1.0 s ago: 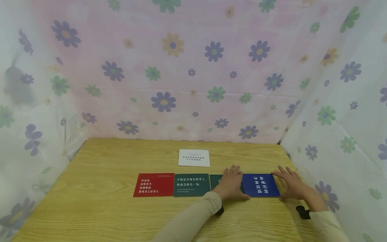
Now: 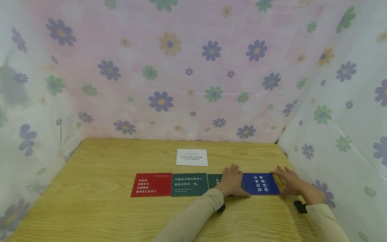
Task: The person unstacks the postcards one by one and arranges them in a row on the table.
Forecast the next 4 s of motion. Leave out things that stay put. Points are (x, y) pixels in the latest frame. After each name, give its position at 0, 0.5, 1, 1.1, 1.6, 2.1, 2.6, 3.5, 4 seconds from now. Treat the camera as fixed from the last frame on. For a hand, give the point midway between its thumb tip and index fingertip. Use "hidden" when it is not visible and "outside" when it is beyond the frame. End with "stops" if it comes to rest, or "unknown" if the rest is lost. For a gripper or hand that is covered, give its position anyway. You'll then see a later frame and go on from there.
left hand: (243, 184) (242, 184) (220, 179) (213, 178) (190, 173) (175, 167) (171, 161) (175, 157) (175, 157)
right hand: (271, 185) (269, 188) (249, 192) (243, 193) (214, 186) (201, 172) (205, 162) (201, 159) (202, 160)

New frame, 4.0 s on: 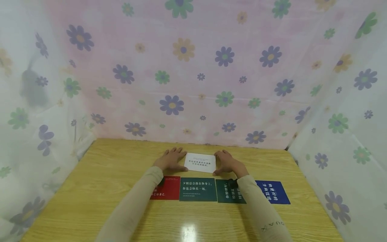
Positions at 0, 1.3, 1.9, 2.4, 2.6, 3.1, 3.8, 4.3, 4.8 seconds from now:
white postcard: (200, 163) (199, 159) (192, 167) (183, 175) (179, 176) (170, 182) (156, 184) (146, 183) (138, 181)
left hand: (183, 160) (181, 160) (173, 167) (163, 173) (158, 175) (149, 181) (136, 183) (127, 183) (119, 181)
right hand: (210, 164) (210, 161) (205, 168) (197, 176) (193, 177) (184, 183) (170, 184) (160, 183) (152, 181)

